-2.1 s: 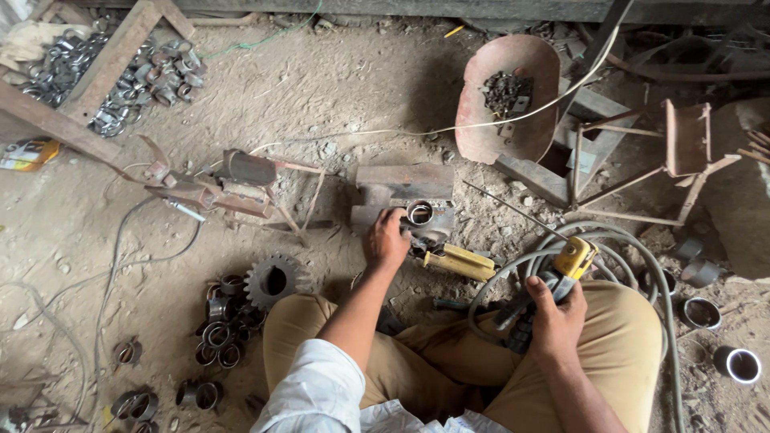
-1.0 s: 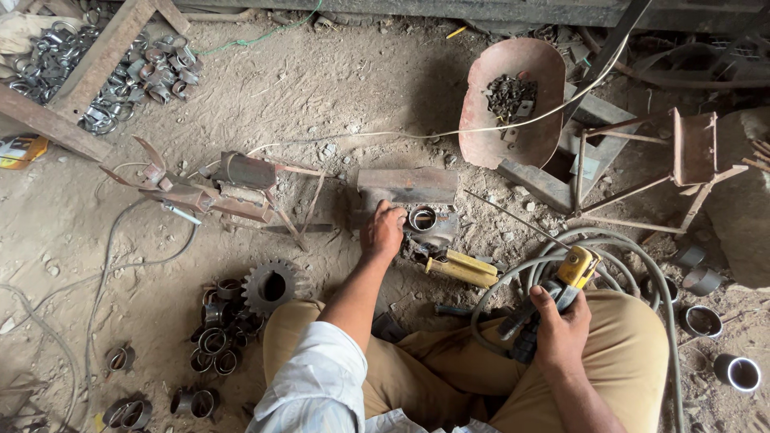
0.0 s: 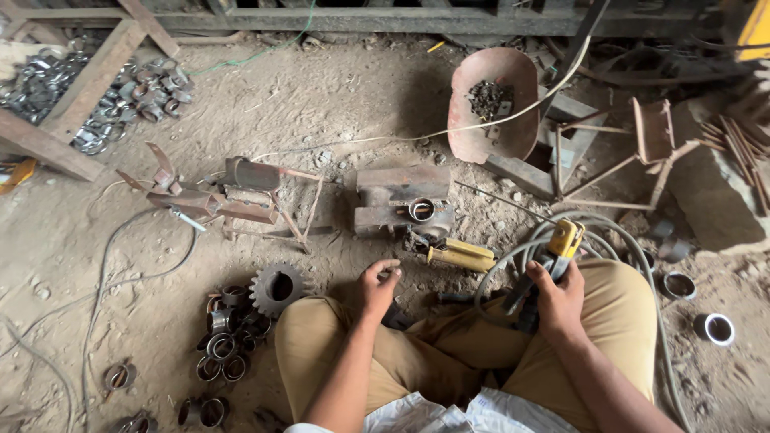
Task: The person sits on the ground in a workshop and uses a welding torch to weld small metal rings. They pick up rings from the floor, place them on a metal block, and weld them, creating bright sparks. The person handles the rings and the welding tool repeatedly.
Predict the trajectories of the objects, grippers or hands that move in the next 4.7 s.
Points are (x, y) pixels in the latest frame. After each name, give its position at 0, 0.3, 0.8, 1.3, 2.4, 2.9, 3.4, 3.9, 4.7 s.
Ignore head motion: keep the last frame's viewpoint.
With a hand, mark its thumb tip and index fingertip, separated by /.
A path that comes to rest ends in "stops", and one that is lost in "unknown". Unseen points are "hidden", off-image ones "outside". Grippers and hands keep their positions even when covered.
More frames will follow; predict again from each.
yellow and black welding electrode holder: (556, 259) (562, 262) (560, 261) (559, 260) (566, 265) (570, 255) (568, 261) (566, 259) (542, 265)
left hand: (402, 267)/(402, 257) (405, 266)/(404, 258) (405, 266)/(405, 259) (403, 269)/(403, 263) (405, 271)/(404, 264) (504, 297)/(538, 297) (452, 289)/(458, 281) (429, 260)/(425, 247) (411, 218)/(404, 211)
right hand: (531, 261)/(540, 254) (534, 261)/(545, 256) (532, 259)/(543, 253) (532, 258)/(542, 252) (533, 260)/(540, 257) (543, 250)/(550, 247) (541, 256)/(547, 251) (541, 259)/(548, 257) (523, 268)/(527, 262)

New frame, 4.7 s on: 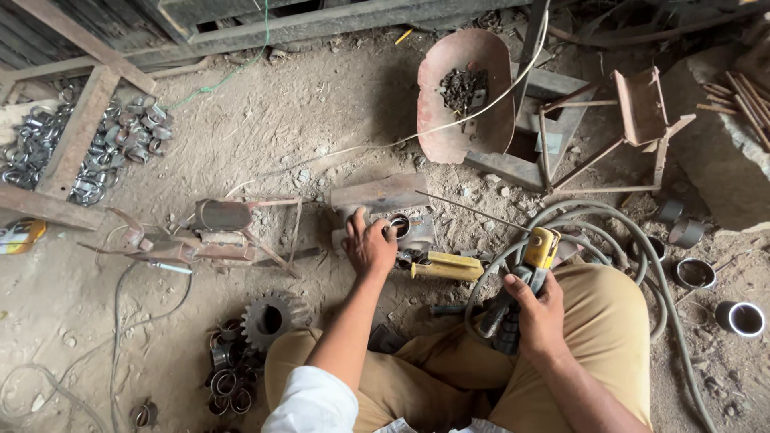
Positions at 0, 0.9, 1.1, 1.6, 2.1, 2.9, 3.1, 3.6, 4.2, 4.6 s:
yellow and black welding electrode holder: (532, 272) (532, 272) (531, 272) (533, 269) (536, 269) (550, 307) (540, 302) stops
left hand: (395, 230)/(387, 223) (394, 225)/(387, 223) (391, 225)/(387, 223) (392, 222)/(389, 225) (399, 232)/(397, 227) (401, 238)/(396, 230) (410, 240)/(397, 219) (408, 238)/(398, 220) stops
right hand: (511, 278)/(517, 269) (510, 277)/(517, 268) (509, 277)/(517, 269) (510, 275)/(516, 267) (514, 275)/(520, 268) (527, 314)/(537, 306) (519, 311)/(530, 304) stops

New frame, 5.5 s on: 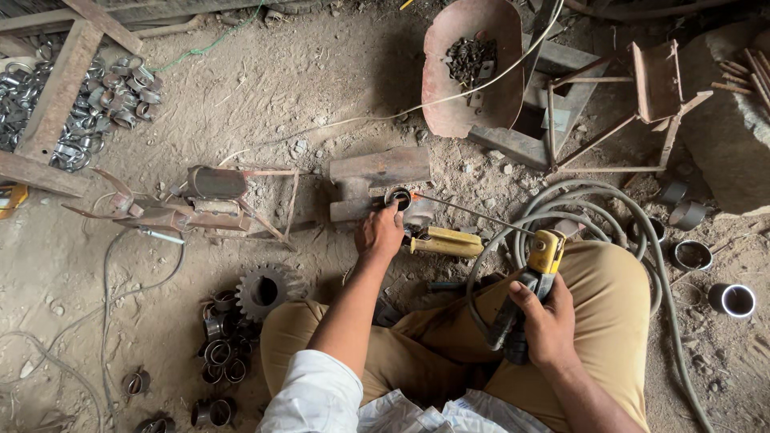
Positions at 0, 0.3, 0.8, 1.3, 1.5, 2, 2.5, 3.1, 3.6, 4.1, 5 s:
left hand: (403, 210)/(397, 197) (403, 208)/(400, 196) (402, 209)/(398, 195) (401, 211)/(396, 197) (402, 209)/(397, 194) (400, 211)/(397, 196) (393, 214)/(392, 199) (400, 202)/(397, 204) (392, 193)/(394, 199) (405, 205)/(404, 209) (396, 210)/(401, 199)

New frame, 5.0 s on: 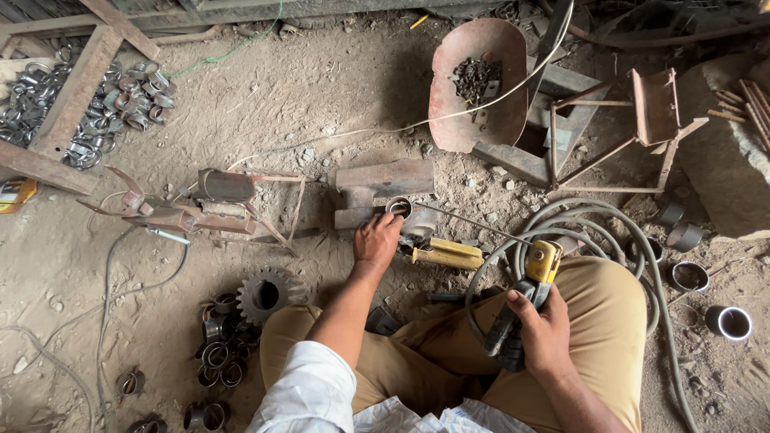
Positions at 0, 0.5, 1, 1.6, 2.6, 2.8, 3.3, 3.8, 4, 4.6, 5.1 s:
left hand: (399, 219)/(404, 209) (400, 236)/(401, 214) (399, 236)/(400, 214) (399, 235)/(400, 224) (398, 239)/(400, 217) (399, 240)/(398, 225) (401, 244)/(398, 236) (403, 225)/(399, 217) (405, 219)/(402, 213) (410, 243)/(408, 243) (403, 286)/(403, 284)

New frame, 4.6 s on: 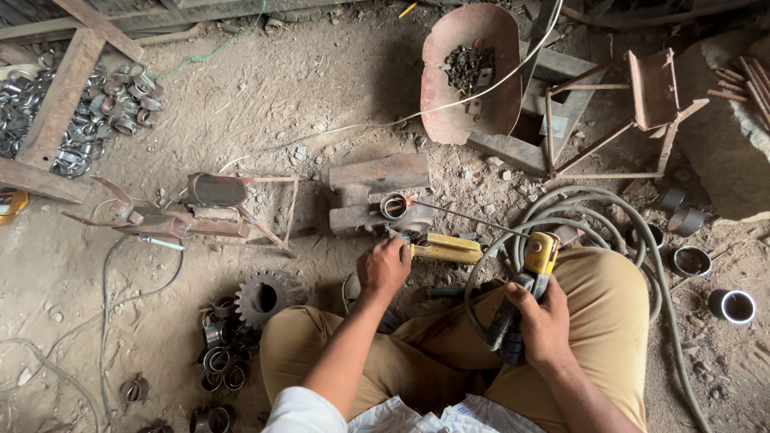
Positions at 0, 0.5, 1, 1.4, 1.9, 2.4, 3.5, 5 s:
yellow and black welding electrode holder: (533, 278) (529, 276) (549, 274) (537, 275) (531, 274) stops
left hand: (408, 239)/(406, 239) (403, 282)/(402, 280) (408, 279)/(403, 280) (406, 281)/(401, 280) (407, 281)/(403, 276) (408, 283)/(405, 282) stops

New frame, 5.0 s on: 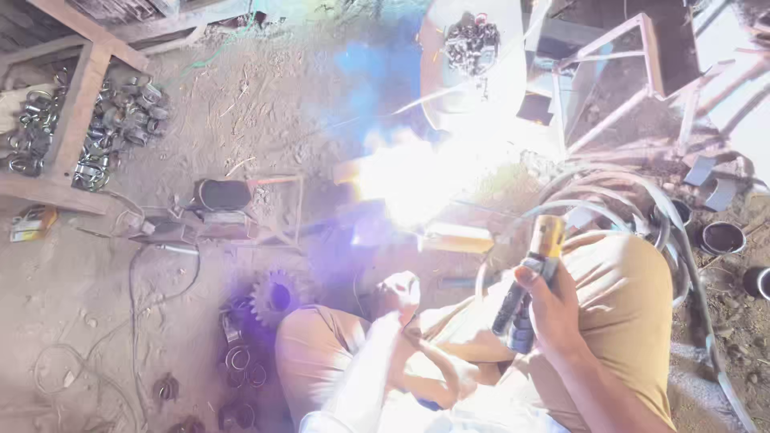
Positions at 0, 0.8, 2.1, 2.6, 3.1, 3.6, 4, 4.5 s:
left hand: (418, 278)/(416, 278) (416, 280)/(410, 279) (416, 277)/(409, 278) (426, 296)/(424, 293) (433, 318)/(431, 313) stops

